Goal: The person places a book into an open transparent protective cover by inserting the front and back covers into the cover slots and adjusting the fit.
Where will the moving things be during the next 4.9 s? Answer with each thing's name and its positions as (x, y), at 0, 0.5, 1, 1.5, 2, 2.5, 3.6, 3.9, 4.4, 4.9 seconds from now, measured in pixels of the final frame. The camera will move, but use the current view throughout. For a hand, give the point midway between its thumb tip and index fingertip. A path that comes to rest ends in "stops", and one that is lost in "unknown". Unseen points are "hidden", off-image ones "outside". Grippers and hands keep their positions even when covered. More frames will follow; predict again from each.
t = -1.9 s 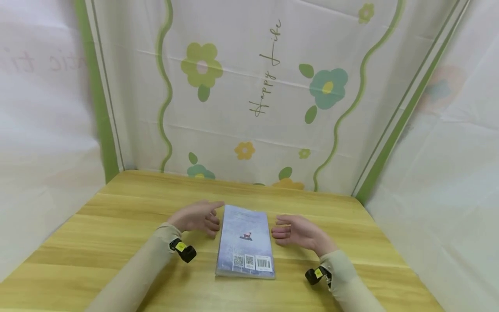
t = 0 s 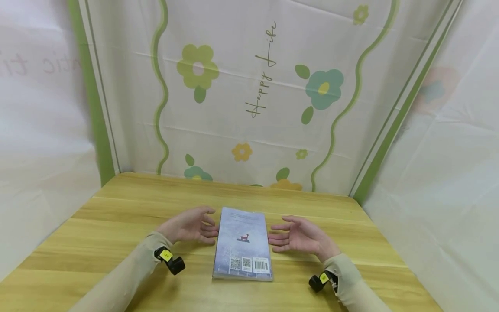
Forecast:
left hand: (214, 219) (215, 220) (216, 219) (219, 220) (222, 222) (224, 221) (230, 229) (230, 231) (231, 229) (234, 228)
right hand: (277, 225) (272, 227) (269, 228) (266, 229) (264, 232) (265, 232) (265, 228) stops

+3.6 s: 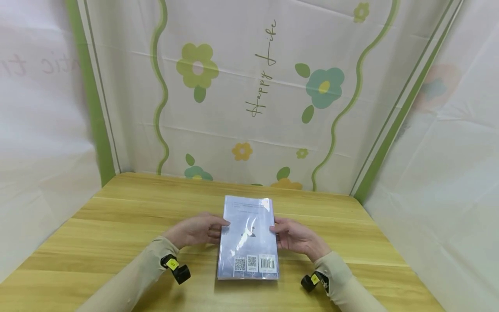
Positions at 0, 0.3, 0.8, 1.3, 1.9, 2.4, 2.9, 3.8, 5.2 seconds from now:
blue deer book in clear cover: (248, 237) (247, 237) (246, 238) (245, 237) (245, 236) (244, 235) (246, 233) (244, 227) (248, 221)
left hand: (230, 229) (231, 230) (231, 229) (235, 228) (234, 225) (233, 222) (235, 220) (231, 211) (232, 206)
right hand: (265, 227) (265, 226) (263, 225) (263, 225) (263, 224) (262, 222) (262, 218) (262, 215) (261, 213)

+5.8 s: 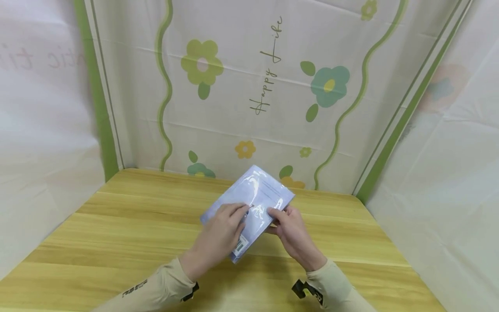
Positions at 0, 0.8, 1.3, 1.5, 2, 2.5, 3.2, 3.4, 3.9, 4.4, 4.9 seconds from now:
blue deer book in clear cover: (248, 209) (247, 204) (243, 200) (243, 200) (243, 199) (244, 197) (248, 199) (251, 202) (255, 197) stops
left hand: (246, 218) (251, 231) (242, 220) (240, 216) (240, 212) (238, 208) (238, 206) (240, 205) (239, 201) stops
right hand: (267, 205) (264, 205) (258, 202) (258, 202) (259, 199) (258, 198) (266, 195) (269, 195) (268, 193) (269, 190) (265, 193)

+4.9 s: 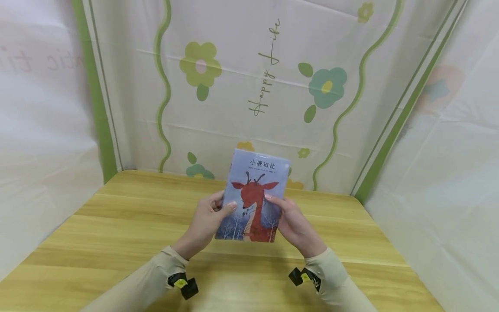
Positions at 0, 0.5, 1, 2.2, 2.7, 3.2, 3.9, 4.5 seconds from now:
blue deer book in clear cover: (253, 196) (250, 195) (249, 196) (249, 195) (249, 198) (249, 202) (249, 207) (249, 209)
left hand: (237, 199) (232, 197) (232, 198) (232, 196) (232, 198) (232, 201) (233, 206) (233, 209)
right hand: (264, 194) (265, 196) (266, 197) (268, 197) (266, 200) (265, 205) (263, 213) (264, 217)

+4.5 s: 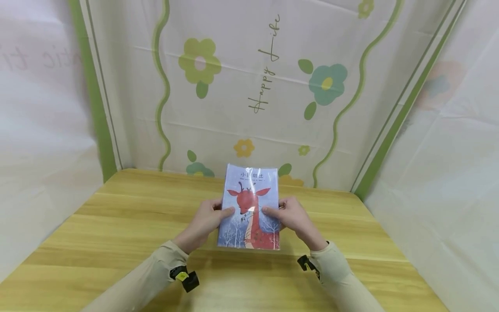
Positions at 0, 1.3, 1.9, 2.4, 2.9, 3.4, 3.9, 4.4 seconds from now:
blue deer book in clear cover: (249, 207) (251, 217) (250, 220) stops
left hand: (234, 207) (231, 214) (229, 220) stops
right hand: (265, 214) (267, 226) (267, 230) stops

